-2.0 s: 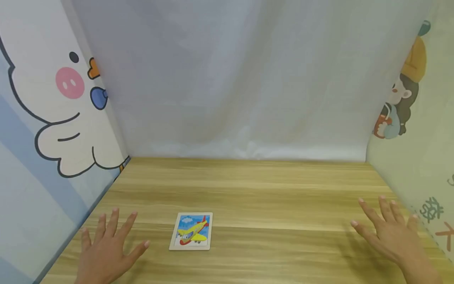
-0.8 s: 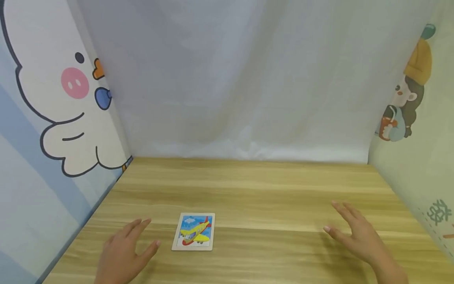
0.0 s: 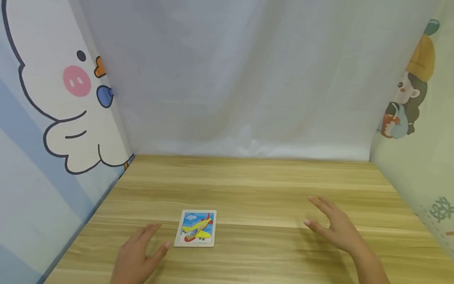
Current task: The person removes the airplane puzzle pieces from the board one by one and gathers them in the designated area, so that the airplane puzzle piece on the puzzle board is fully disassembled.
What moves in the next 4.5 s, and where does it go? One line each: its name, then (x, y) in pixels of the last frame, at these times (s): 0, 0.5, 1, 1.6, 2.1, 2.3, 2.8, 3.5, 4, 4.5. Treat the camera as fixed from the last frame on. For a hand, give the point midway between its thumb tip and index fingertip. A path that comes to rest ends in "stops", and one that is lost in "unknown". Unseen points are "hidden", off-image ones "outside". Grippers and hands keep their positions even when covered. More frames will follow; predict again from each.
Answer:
left hand: (167, 227) (176, 227) (187, 227) (196, 230) (202, 234) (200, 235) (202, 242) stops
right hand: (299, 206) (283, 203) (269, 202) (252, 201) (238, 200) (231, 199) (221, 198) (206, 200) (194, 201) (187, 205)

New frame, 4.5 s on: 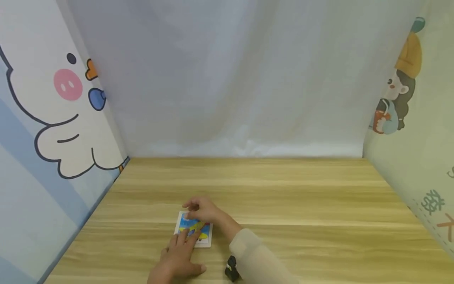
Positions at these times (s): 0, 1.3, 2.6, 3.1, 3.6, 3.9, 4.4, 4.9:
blue corner puzzle piece with cloud: (185, 219) (186, 217) (188, 208) (200, 206) (211, 205) (219, 201) (225, 196) (226, 195)
right hand: (184, 206) (186, 214) (189, 202) (200, 200) (211, 197) (218, 194) (224, 190) (225, 188)

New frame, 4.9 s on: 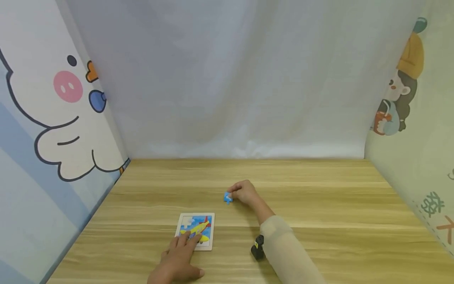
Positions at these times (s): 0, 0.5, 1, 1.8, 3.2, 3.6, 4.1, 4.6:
right hand: (226, 190) (225, 190) (224, 189) (217, 199) (195, 216) stops

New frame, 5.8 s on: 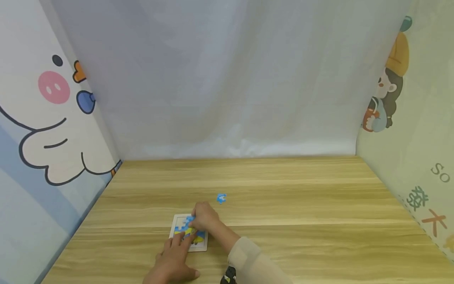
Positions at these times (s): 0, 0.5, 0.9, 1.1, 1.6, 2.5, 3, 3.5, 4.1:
blue sky edge puzzle piece: (189, 220) (189, 221) (189, 221) (190, 218) (189, 218) (198, 218) (208, 212) (215, 210) (228, 204)
right hand: (190, 217) (190, 218) (192, 218) (192, 215) (192, 212) (198, 213) (207, 208) (215, 205) (229, 200)

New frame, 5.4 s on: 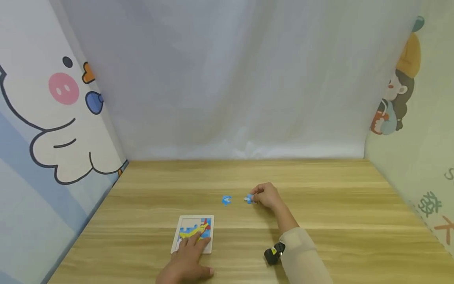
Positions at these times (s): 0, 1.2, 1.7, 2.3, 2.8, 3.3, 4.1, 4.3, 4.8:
right hand: (248, 194) (245, 192) (241, 194) (235, 200) (226, 203) (216, 208) (204, 216) stops

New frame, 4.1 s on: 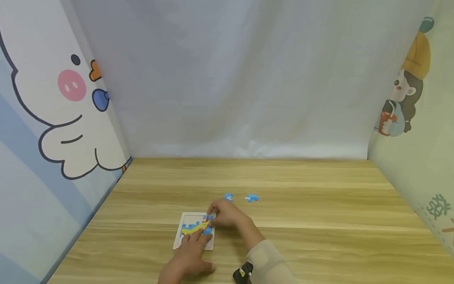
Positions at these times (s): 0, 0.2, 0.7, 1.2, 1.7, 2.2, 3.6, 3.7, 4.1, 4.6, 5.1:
puzzle piece with red and yellow airplane tail: (208, 220) (208, 220) (208, 219) (211, 217) (222, 215) (238, 210) (271, 199) stops
right hand: (207, 215) (207, 216) (209, 213) (211, 210) (220, 207) (236, 204) (266, 193) (266, 192) stops

